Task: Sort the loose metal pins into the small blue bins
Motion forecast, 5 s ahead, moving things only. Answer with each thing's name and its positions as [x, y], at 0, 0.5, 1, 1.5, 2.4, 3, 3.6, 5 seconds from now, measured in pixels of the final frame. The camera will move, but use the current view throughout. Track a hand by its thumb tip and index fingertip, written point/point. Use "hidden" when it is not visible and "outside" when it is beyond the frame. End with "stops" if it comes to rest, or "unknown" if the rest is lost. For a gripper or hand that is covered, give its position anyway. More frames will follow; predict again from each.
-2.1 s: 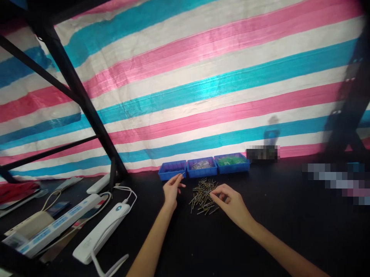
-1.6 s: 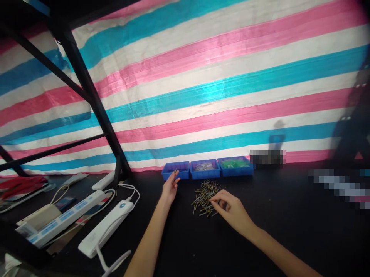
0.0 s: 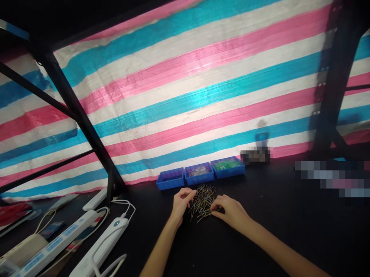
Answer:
thin metal pin: hidden hidden hidden hidden [209, 201] [210, 201] [209, 199] [186, 186]
left hand: [196, 192]/[195, 195] [197, 192]/[198, 195] [200, 195]/[200, 196] [199, 193]/[200, 196] [204, 198]/[203, 200] [215, 209]/[212, 208] [210, 202]/[210, 200] [186, 187]/[187, 185]
right hand: [214, 212]/[213, 213] [214, 207]/[212, 209] [215, 198]/[211, 196] [214, 208]/[211, 204] [218, 204]/[214, 204] [212, 199]/[209, 198] [212, 198]/[210, 197] [213, 197]/[212, 196]

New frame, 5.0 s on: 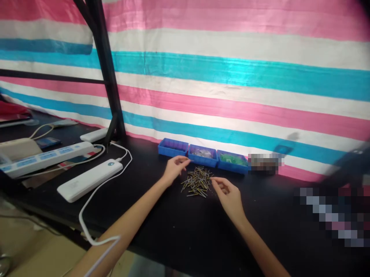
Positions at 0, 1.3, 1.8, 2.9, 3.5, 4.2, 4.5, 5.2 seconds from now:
thin metal pin: hidden hidden hidden [210, 179] [211, 182] [209, 178] [201, 168] [178, 150]
left hand: [190, 161]/[189, 160] [193, 162]/[192, 159] [208, 185]/[205, 184] [209, 181]/[209, 180] [212, 187]/[211, 186] [209, 179]/[207, 179] [202, 169]/[201, 168] [178, 152]/[178, 149]
right hand: [214, 182]/[211, 179] [203, 193]/[203, 191] [207, 189]/[206, 189] [212, 181]/[207, 183] [213, 181]/[210, 182] [213, 181]/[210, 183] [207, 188]/[205, 187] [207, 195]/[204, 196]

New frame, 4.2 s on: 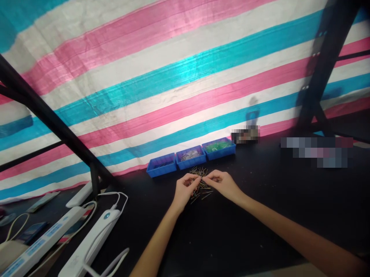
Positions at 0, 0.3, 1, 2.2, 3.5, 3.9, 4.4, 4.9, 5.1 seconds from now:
thin metal pin: [202, 178] [191, 172] [166, 166] hidden hidden hidden hidden hidden hidden
left hand: [201, 179]/[200, 180] [191, 174]/[192, 172] [166, 168]/[166, 164] [198, 184]/[201, 186] [201, 183]/[201, 180] [210, 193]/[209, 191] [204, 184]/[203, 185] stops
right hand: [205, 180]/[205, 182] [204, 188]/[203, 188] [207, 194]/[206, 196] [206, 202]/[205, 201] [206, 180]/[207, 182] [204, 184]/[205, 186] [206, 178]/[208, 180] [204, 188]/[205, 189] [204, 189]/[205, 190]

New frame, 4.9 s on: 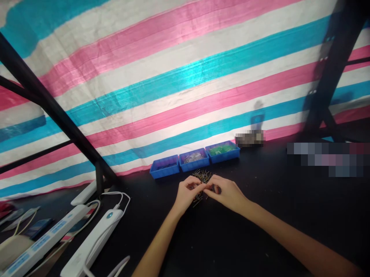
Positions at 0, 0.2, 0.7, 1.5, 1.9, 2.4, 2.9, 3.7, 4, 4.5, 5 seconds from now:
thin metal pin: [205, 186] [206, 188] [205, 183] [206, 189] [200, 179] [174, 167] [164, 167] hidden hidden hidden hidden
left hand: [205, 186]/[203, 187] [207, 187]/[205, 188] [204, 185]/[203, 184] [210, 193]/[210, 193] [198, 180]/[200, 179] [174, 170]/[174, 166] [165, 168]/[164, 164] [170, 169]/[167, 161] [180, 173]/[183, 170] [205, 185]/[205, 180] [209, 186]/[210, 185]
right hand: [207, 191]/[209, 192] [207, 193]/[208, 193] [209, 184]/[209, 186] [207, 185]/[206, 186] [208, 185]/[208, 185] [211, 193]/[208, 194] [210, 198]/[207, 199] [209, 198]/[208, 199] [210, 194]/[208, 195] [210, 177]/[208, 180] [207, 181]/[204, 181]

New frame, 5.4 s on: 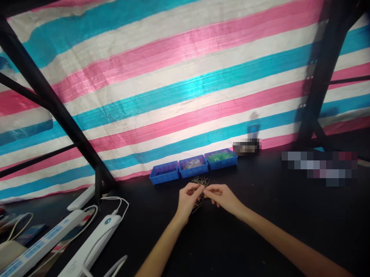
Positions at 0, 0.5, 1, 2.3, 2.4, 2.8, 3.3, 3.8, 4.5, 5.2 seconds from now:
thin metal pin: [204, 189] [203, 187] [202, 191] [165, 174] [163, 173] hidden hidden hidden hidden hidden
left hand: [204, 188]/[203, 189] [201, 188]/[201, 189] [203, 193]/[204, 193] [166, 176]/[164, 172] [164, 176]/[163, 172] [169, 175]/[161, 168] [187, 186]/[187, 189] [197, 192]/[200, 195] [201, 194]/[205, 190] [201, 196]/[203, 197]
right hand: [204, 193]/[203, 196] [206, 188]/[203, 192] [205, 192]/[203, 191] [203, 208]/[199, 207] [202, 210]/[198, 208] [203, 213]/[197, 211] [203, 210]/[196, 211] [202, 217]/[194, 219] [204, 215]/[199, 215] [204, 204]/[198, 209]

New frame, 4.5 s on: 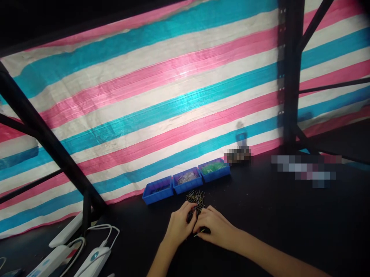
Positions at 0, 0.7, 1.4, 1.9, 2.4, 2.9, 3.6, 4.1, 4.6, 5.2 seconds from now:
thin metal pin: hidden hidden [197, 210] [197, 208] [198, 207] [189, 202] [150, 191] hidden hidden hidden
left hand: [195, 212]/[199, 207] [196, 214]/[198, 215] [202, 218]/[198, 218] [201, 212]/[201, 211] [197, 208]/[197, 209] [188, 202]/[189, 203] [151, 193]/[150, 189] [170, 196]/[173, 193] [195, 218]/[194, 226] [195, 208]/[195, 216]
right hand: [199, 236]/[195, 237] [199, 224]/[193, 230] [201, 208]/[197, 209] [200, 208]/[197, 208] [200, 210]/[199, 212] [200, 207]/[200, 208] [197, 220]/[196, 220] [197, 229]/[192, 226] [200, 227]/[198, 226] [200, 214]/[199, 216]

